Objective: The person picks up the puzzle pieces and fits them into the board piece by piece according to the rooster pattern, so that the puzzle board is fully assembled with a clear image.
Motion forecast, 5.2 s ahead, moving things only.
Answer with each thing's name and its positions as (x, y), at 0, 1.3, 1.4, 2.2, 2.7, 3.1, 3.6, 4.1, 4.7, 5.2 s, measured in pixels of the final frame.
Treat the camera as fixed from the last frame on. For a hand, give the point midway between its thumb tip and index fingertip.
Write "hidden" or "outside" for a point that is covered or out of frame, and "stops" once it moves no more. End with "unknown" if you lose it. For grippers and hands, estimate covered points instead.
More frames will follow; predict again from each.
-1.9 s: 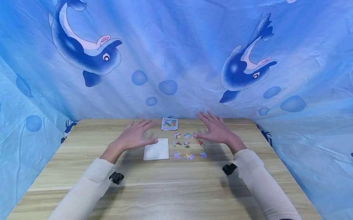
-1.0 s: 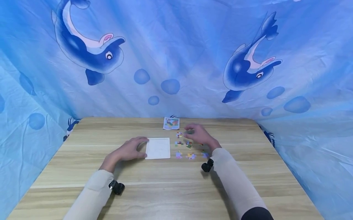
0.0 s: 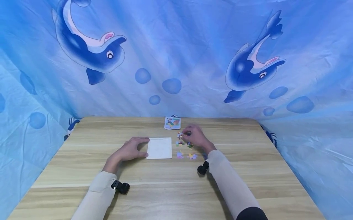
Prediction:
puzzle piece with rooster head and red sun: (180, 135) (156, 142) stops
right hand: (178, 136) (153, 143) (153, 143) (151, 143) (156, 140) (178, 134) (191, 136) (190, 136) (189, 137) (183, 136)

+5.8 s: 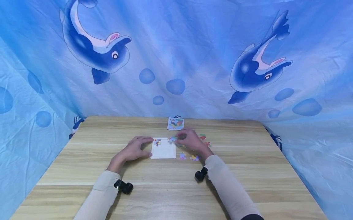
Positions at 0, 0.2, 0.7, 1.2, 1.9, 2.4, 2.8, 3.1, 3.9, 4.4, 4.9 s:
light blue sky puzzle piece: (173, 140) (168, 141) (164, 141) stops
green and red corner puzzle piece: (202, 136) (202, 136) (202, 136) (202, 136) (202, 136) (202, 136) (202, 136) (203, 137) (203, 137) (201, 137) (190, 138)
right hand: (171, 141) (167, 141) (163, 143) (162, 143) (162, 142) (176, 140) (201, 137) (203, 138) (202, 138) (201, 137) (189, 137)

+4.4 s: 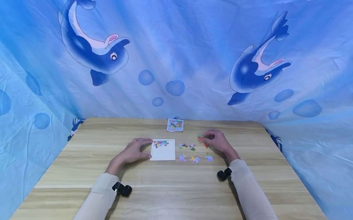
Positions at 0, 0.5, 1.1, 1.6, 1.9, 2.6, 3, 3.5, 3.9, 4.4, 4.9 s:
green and red corner puzzle piece: (201, 138) (190, 139) (175, 141) (170, 143) stops
right hand: (200, 138) (188, 139) (173, 141) (169, 143) (168, 144) (167, 143) (165, 144) (166, 144) (180, 142) (182, 147) (181, 148)

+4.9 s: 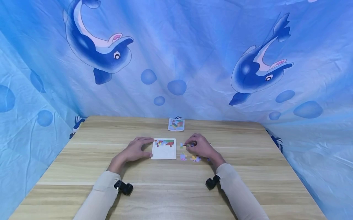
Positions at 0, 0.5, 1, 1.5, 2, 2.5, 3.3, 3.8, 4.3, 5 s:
puzzle piece with dark rooster chest: (184, 145) (181, 145) (167, 147) (159, 148) stops
right hand: (182, 148) (179, 147) (166, 148) (158, 149) (156, 149) (156, 149) (152, 149) (154, 147) (182, 140) (193, 148)

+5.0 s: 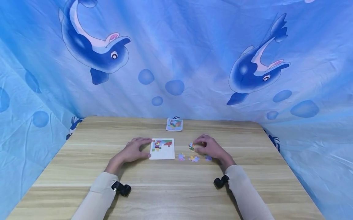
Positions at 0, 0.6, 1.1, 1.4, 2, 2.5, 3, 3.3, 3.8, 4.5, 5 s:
puzzle piece with green rooster wing: (191, 147) (192, 146) (185, 145) (177, 146) (164, 148) stops
right hand: (191, 148) (191, 148) (183, 147) (175, 147) (163, 149) (161, 150) (161, 149) (159, 149) (158, 149) (175, 141) (206, 145)

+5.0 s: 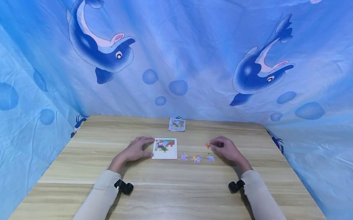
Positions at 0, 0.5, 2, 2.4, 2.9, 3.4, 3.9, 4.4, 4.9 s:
orange rooster tail puzzle piece: (209, 145) (209, 146) (183, 144) (173, 145) (171, 147) stops
right hand: (208, 146) (208, 147) (182, 146) (173, 147) (170, 149) stops

